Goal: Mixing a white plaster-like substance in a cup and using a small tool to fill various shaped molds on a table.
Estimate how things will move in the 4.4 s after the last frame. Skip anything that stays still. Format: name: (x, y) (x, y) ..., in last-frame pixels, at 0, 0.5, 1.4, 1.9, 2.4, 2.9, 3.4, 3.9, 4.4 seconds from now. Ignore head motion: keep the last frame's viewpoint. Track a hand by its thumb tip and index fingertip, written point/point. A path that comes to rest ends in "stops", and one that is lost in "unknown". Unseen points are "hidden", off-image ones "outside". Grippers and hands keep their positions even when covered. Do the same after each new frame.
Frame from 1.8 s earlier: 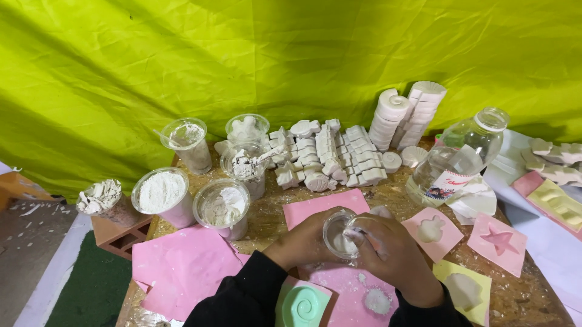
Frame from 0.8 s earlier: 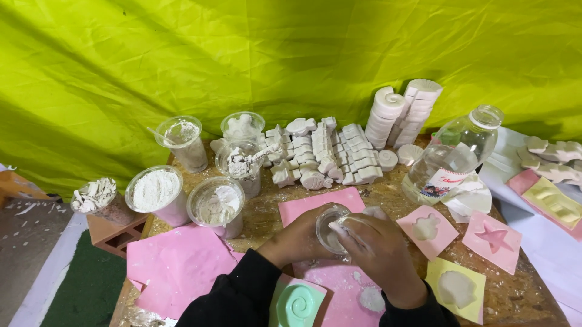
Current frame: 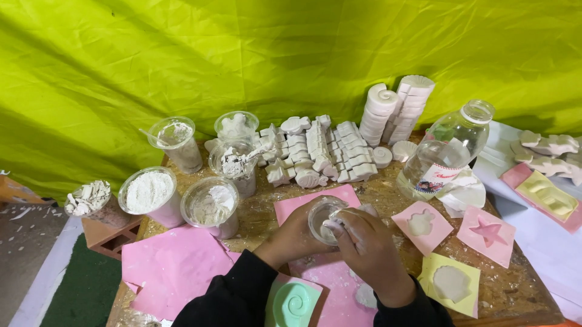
small clear mixing cup: (327, 221) (331, 224) (329, 226) (328, 225) (328, 224) (316, 205) (320, 210) (327, 231) (330, 238)
small clear plastic spoon: (333, 224) (350, 217) (339, 222) (345, 224) (342, 224) (333, 191) (340, 198) (358, 225) (360, 237)
green spiral shell mold: (294, 302) (294, 302) (294, 302) (294, 302) (294, 302) (293, 306) (342, 261) (347, 263) (347, 263)
left hand: (345, 246)/(345, 207) (347, 244)/(345, 201) (344, 246)/(346, 203) (342, 248)/(346, 203) (340, 251)/(346, 204) (330, 230)/(320, 181) (333, 234)/(326, 186) (333, 259)/(336, 208) (332, 262)/(339, 216)
right hand: (334, 227)/(337, 218) (373, 206)/(382, 204) (341, 224)/(346, 218) (351, 238)/(363, 237) (353, 224)/(358, 217) (308, 287)/(309, 260) (367, 250)/(367, 241) (370, 243)/(376, 215) (380, 245)/(373, 244)

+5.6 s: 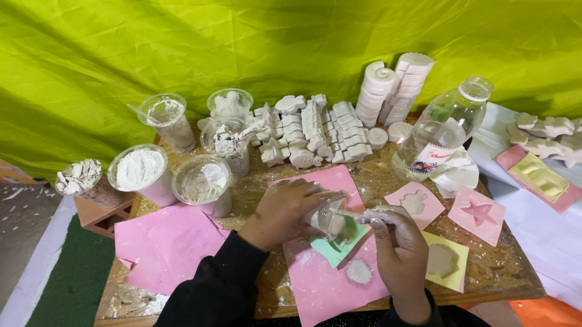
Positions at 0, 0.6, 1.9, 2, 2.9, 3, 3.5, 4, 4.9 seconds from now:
small clear mixing cup: (326, 217) (326, 214) (326, 210) (326, 210) (323, 205) (322, 204) (302, 186) (310, 193) (310, 193)
small clear plastic spoon: (352, 214) (350, 213) (349, 212) (349, 212) (345, 216) (346, 216) (318, 189) (310, 201) (310, 201)
left hand: (323, 238)/(341, 195) (319, 224)/(339, 195) (318, 225)/(340, 195) (316, 226)/(340, 194) (323, 229)/(325, 182) (326, 227)/(322, 178) (313, 207)/(309, 169) (314, 227)/(303, 173) (320, 244)/(315, 255)
right hand: (376, 221)/(369, 217) (382, 219)/(373, 213) (378, 220)/(372, 211) (378, 220)/(371, 212) (369, 224)/(365, 215) (367, 227)/(369, 209) (374, 217)/(371, 203) (367, 225)/(365, 200) (367, 225)/(378, 190)

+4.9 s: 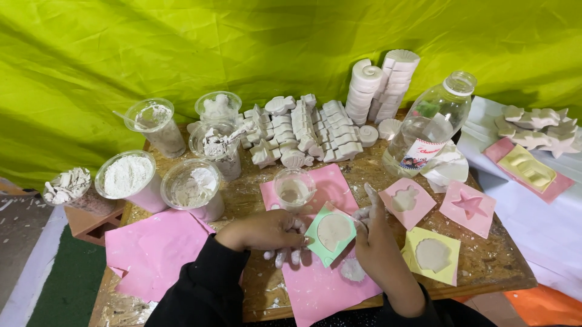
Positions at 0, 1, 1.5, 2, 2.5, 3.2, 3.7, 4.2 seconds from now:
green spiral shell mold: (332, 233) (350, 235) (406, 238) (473, 259) (532, 276) (511, 270) (501, 263) (500, 261)
left hand: (311, 243)/(306, 255) (323, 245)/(325, 258) (371, 241)/(373, 254) (425, 254)/(415, 261) (477, 263)/(464, 277) (452, 253)/(439, 259) (445, 241)/(433, 248) (459, 229)/(441, 234)
right hand: (358, 222)/(368, 187) (381, 221)/(398, 182) (431, 230)/(453, 192) (492, 250)/(510, 213) (546, 274)/(575, 240) (537, 275)/(560, 245) (529, 277)/(548, 243) (522, 281)/(543, 245)

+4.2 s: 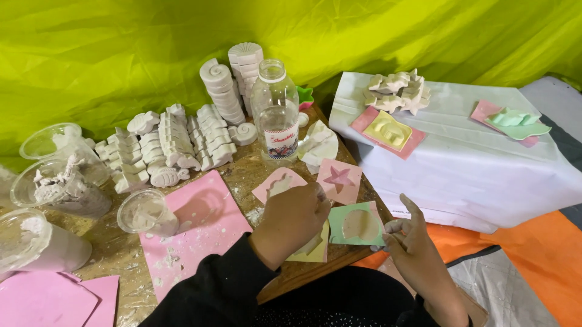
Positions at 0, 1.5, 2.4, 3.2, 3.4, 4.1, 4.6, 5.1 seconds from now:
pink starfish mold: (338, 180) (338, 180) (331, 184) (227, 253) (148, 305) outside outside outside
large clear cup partly filled with powder: (36, 243) (36, 243) (36, 243) (36, 243) (36, 243) (46, 242) (63, 246) (72, 251)
powder-coated plastic spoon: hidden hidden hidden hidden hidden hidden (46, 276) (69, 261)
left hand: (326, 204)/(315, 212) (271, 259)/(269, 250) (177, 273)/(181, 270) (136, 264)/(139, 258) (136, 264)/(140, 260) (81, 248)/outside (74, 249)/(41, 237) (98, 255)/(39, 240)
right hand: (386, 235)/(403, 197) (389, 209)/(404, 190) (360, 171)/(357, 179) (294, 233)/(288, 240) (229, 269)/(230, 274) (191, 279)/(197, 259) (48, 305)/(61, 250) (102, 276)/(77, 260)

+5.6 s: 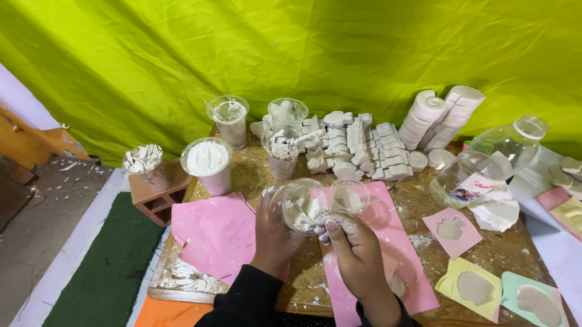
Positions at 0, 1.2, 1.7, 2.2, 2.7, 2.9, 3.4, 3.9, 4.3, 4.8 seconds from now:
large clear cup partly filled with powder: (305, 207) (304, 203) (304, 204) (306, 205) (314, 216) (317, 218) (316, 216) (312, 209) stops
powder-coated plastic spoon: (316, 219) (361, 194) (374, 194) (367, 203) (324, 225) (321, 221) (321, 221) (340, 206) (369, 196) (364, 203)
left hand: (312, 220)/(287, 189) (312, 220)/(287, 186) (313, 220)/(288, 186) (316, 220)/(291, 187) (324, 230)/(299, 191) (324, 235)/(306, 198) (322, 232)/(302, 192) (326, 226)/(294, 187) stops
right hand: (331, 223)/(317, 222) (406, 208)/(394, 201) (406, 210)/(392, 209) (383, 218)/(376, 205) (336, 238)/(329, 225) (333, 228)/(324, 216) (341, 219)/(324, 220) (384, 211)/(372, 210) (399, 209)/(384, 208) (391, 226)/(377, 218)

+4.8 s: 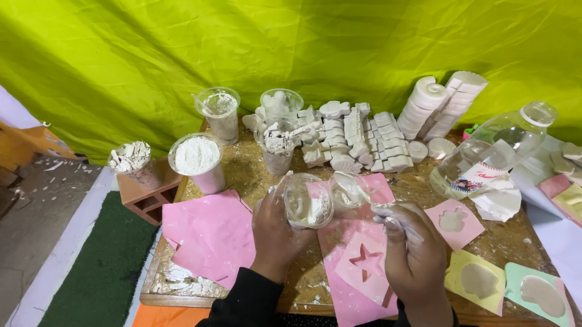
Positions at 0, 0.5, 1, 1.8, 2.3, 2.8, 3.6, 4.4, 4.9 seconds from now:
small clear mixing cup: (348, 193) (348, 193) (348, 193) (348, 193) (348, 193) (348, 193) (360, 197) (373, 202) (375, 202)
small clear plastic spoon: (364, 196) (364, 196) (364, 196) (364, 196) (364, 196) (364, 196) (376, 202) (394, 210) (397, 210)
large clear cup partly filled with powder: (307, 202) (314, 209) (305, 201) (303, 200) (273, 189) (261, 189) stops
powder-coated plastic spoon: (365, 197) (321, 219) (364, 191) (378, 186) (293, 195) (286, 183) stops
clear plastic water bottle: (489, 153) (489, 153) (489, 153) (489, 153) (489, 153) (489, 153) (438, 166) (439, 175) (436, 175)
left hand: (324, 220)/(287, 179) (326, 227)/(299, 184) (316, 217)/(284, 180) (312, 215)/(282, 176) (295, 196)/(251, 172) (295, 202)/(228, 197) (384, 218)/(360, 190) (393, 225)/(374, 188) (397, 225)/(380, 187)
right hand: (394, 221)/(378, 212) (338, 221)/(323, 217) (418, 203)/(400, 202) (403, 210)/(393, 200) (365, 203)/(390, 164) (480, 155)/(570, 137) (417, 186)/(450, 151) (415, 192)/(428, 173) (412, 195)/(432, 172)

